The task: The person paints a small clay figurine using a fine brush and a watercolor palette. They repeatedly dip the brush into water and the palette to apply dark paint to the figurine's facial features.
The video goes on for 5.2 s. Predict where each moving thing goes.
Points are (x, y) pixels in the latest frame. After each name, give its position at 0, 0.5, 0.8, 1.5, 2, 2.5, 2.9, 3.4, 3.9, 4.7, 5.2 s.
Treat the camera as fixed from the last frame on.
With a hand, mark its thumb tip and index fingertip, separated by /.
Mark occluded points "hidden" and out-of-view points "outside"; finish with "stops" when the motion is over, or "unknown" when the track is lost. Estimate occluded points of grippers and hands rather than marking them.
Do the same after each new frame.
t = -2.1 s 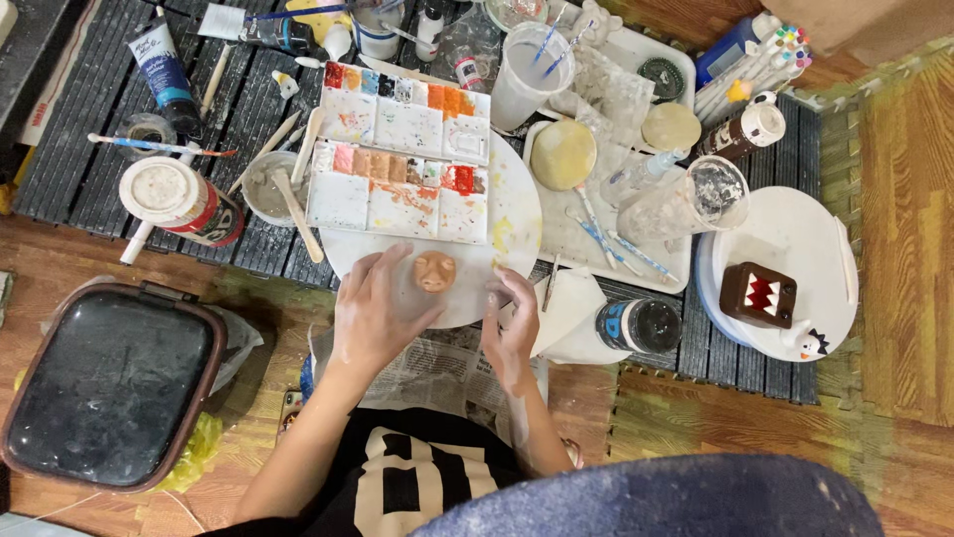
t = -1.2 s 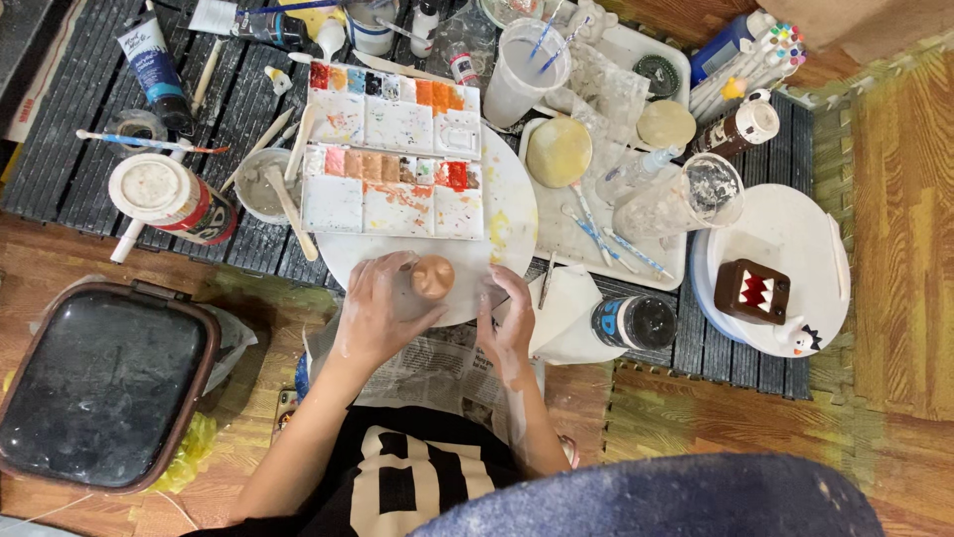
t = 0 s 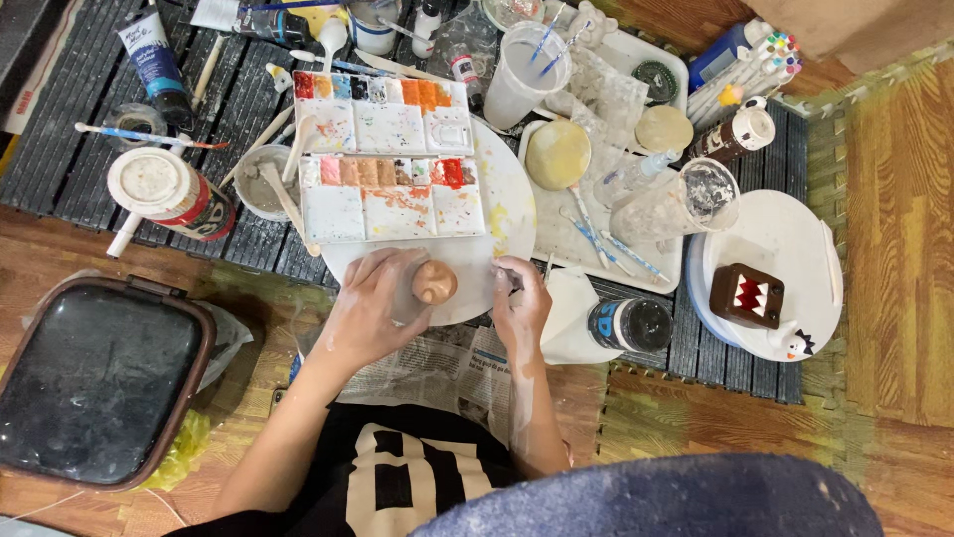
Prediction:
left hand: (429, 309)/(421, 251) (392, 292)/(392, 247) (398, 306)/(402, 249) (409, 314)/(400, 270) (422, 317)/(406, 260) (425, 324)/(385, 267) (521, 340)/(519, 252) (403, 238)/(417, 212) (425, 270)/(425, 255) (421, 265)/(415, 259) (417, 267)/(413, 257)
right hand: (500, 271)/(502, 260) (500, 272)/(500, 263) (499, 272)/(500, 263) (498, 272)/(499, 264) (497, 275)/(497, 268) (498, 295)/(509, 278) (519, 325)/(500, 252) (506, 47)/(499, 39) outside outside outside

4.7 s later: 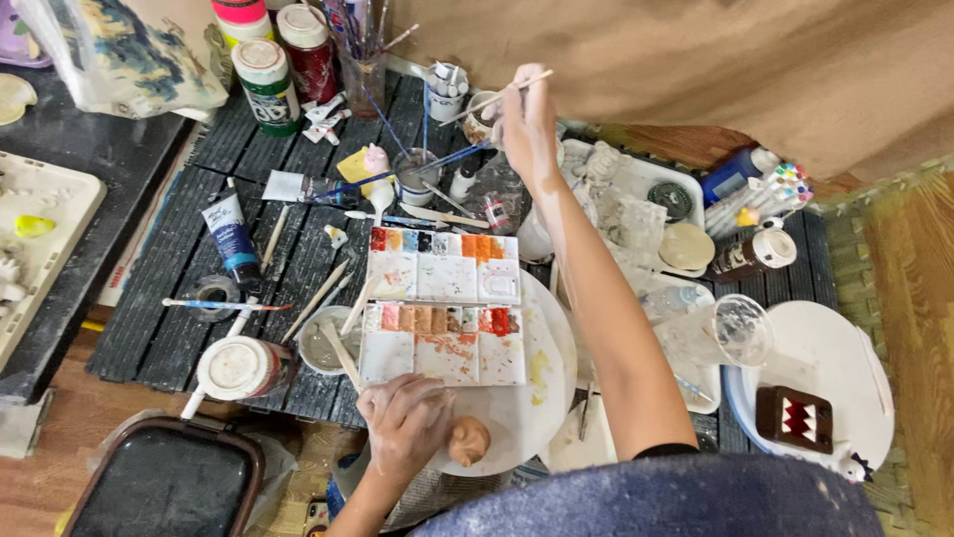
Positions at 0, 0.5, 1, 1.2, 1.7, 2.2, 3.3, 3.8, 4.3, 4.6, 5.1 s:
fine brush with pale wooden handle: (496, 97) (544, 118) (506, 145) (501, 138) (469, 153) (478, 146) (468, 190) (446, 205) (439, 210) (437, 215) (484, 185)
left hand: (447, 401)/(442, 401) (443, 403)/(439, 397) (443, 405)/(440, 405) (443, 404)/(441, 400) (443, 403)/(441, 399) (445, 402)/(443, 396) (438, 395)/(435, 387) stops
right hand: (509, 84)/(510, 82) (534, 109)/(530, 118) (489, 147)/(490, 143) (488, 137)/(493, 139) (455, 152)/(462, 151) (459, 152)/(466, 151) (438, 204)/(447, 201) (425, 216)/(430, 209) (422, 221)/(425, 213) (422, 224)/(427, 218) (457, 190)/(457, 193)

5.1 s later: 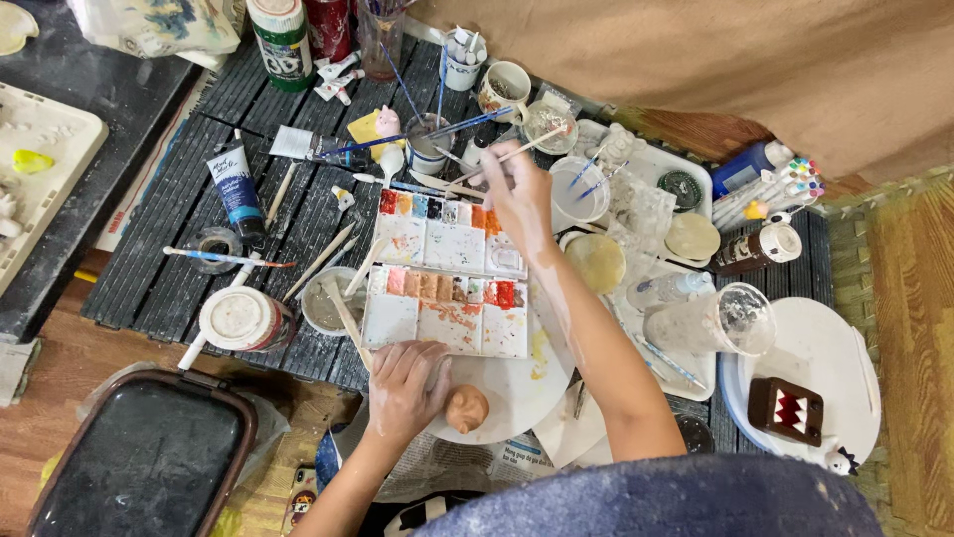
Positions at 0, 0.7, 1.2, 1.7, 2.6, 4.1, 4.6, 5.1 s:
fine brush with pale wooden handle: (508, 155) (465, 161) (456, 171) (458, 180) (578, 205) (482, 196) (480, 159) (464, 128)
right hand: (481, 158)/(480, 161) (436, 179)/(447, 173) (441, 184)/(449, 178) (440, 190)/(447, 181) (540, 205)/(536, 200) (464, 198)/(464, 193) (460, 156)/(463, 153) (448, 128)/(450, 132)

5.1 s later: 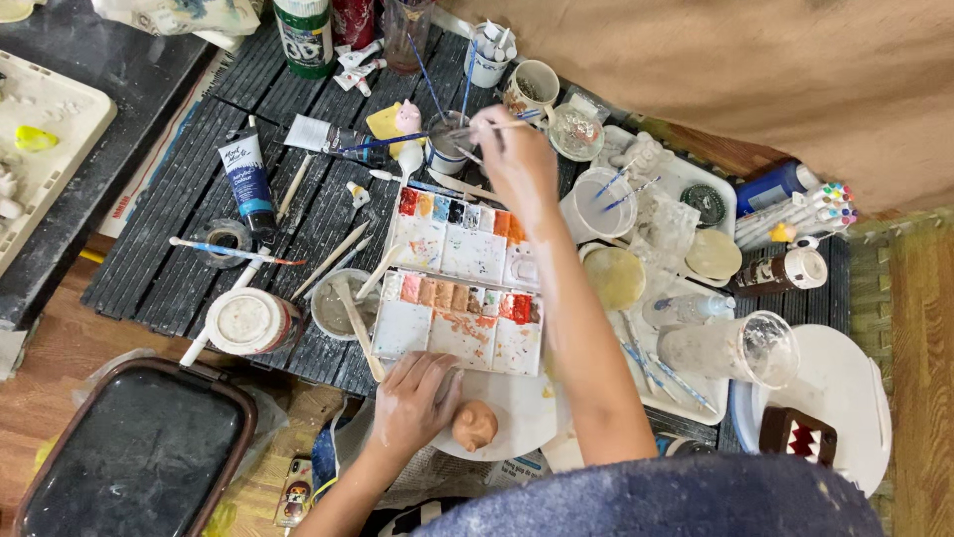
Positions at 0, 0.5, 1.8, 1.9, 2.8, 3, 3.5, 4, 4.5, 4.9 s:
fine brush with pale wooden handle: (493, 125) (505, 183) (502, 196) (502, 194) (510, 194) (512, 194) (507, 212) (519, 201) (526, 195) (550, 203)
right hand: (476, 125)/(478, 128) (486, 186)/(491, 185) (482, 196)/(485, 192) (478, 196)/(482, 192) (492, 195)/(492, 191) (493, 195)/(493, 190) (489, 210)/(487, 208) (499, 201)/(495, 200) (519, 191)/(511, 195) (562, 188)/(544, 201)

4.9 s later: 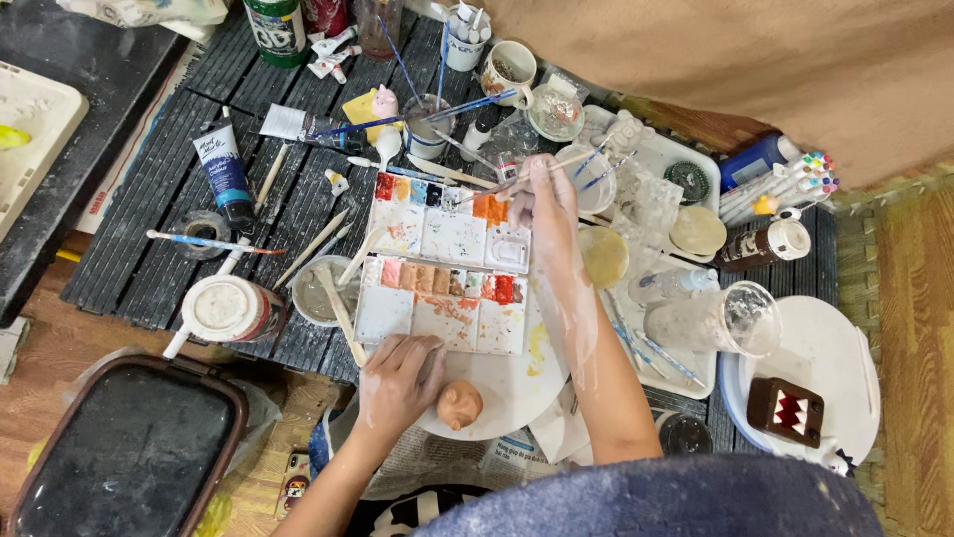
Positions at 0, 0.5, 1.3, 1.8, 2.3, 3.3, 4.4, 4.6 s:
small tan clay figurine: (459, 403) (459, 403) (459, 403) (457, 428) (472, 429) (470, 424) (474, 416) (476, 418)
fine brush with pale wooden handle: (529, 178) (557, 210) (563, 414) (555, 419) (565, 473) (574, 469) (564, 450) (564, 452)
left hand: (439, 354)/(436, 345) (425, 353)/(427, 344) (463, 492)/(433, 436) (468, 459)/(438, 422) (476, 457)/(450, 427) (490, 452)/(456, 397) (503, 438)/(455, 408) (505, 438)/(453, 412)
right hand: (540, 162)/(524, 176) (561, 201)/(536, 210) (560, 419)/(558, 412) (541, 420)/(527, 420) (522, 482)/(518, 458) (564, 468)/(552, 455) (532, 441)/(543, 437) (531, 441)/(542, 437)

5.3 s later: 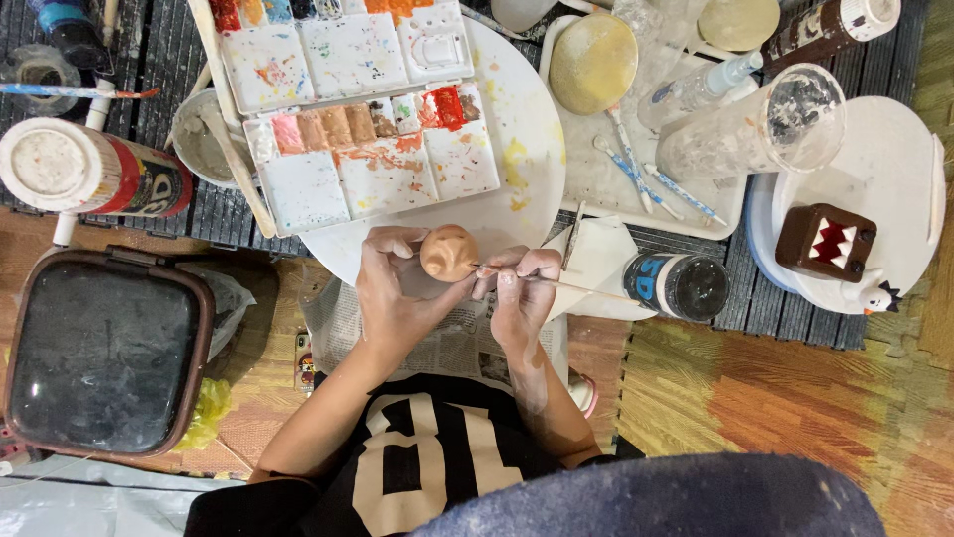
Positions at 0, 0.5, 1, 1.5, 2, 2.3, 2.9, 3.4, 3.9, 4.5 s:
small tan clay figurine: (449, 254) (449, 253) (449, 252) (449, 251) (450, 252) (447, 254) (426, 246) stops
fine brush with pale wooden handle: (549, 280) (549, 281) (551, 280) (550, 280) (566, 273) (567, 269) (570, 207) outside outside (326, 28)
left hand: (475, 271)/(406, 248) (477, 272)/(405, 249) (477, 272)/(407, 249) (478, 272)/(409, 249) (475, 274)/(406, 247) (469, 277)/(406, 245) (444, 280)/(391, 240) stops
right hand: (508, 273)/(522, 268) (508, 273)/(522, 268) (507, 274)/(523, 269) (507, 272)/(523, 267) (527, 267)/(536, 264) (531, 260)/(538, 258) (523, 207)/(527, 199) outside outside outside

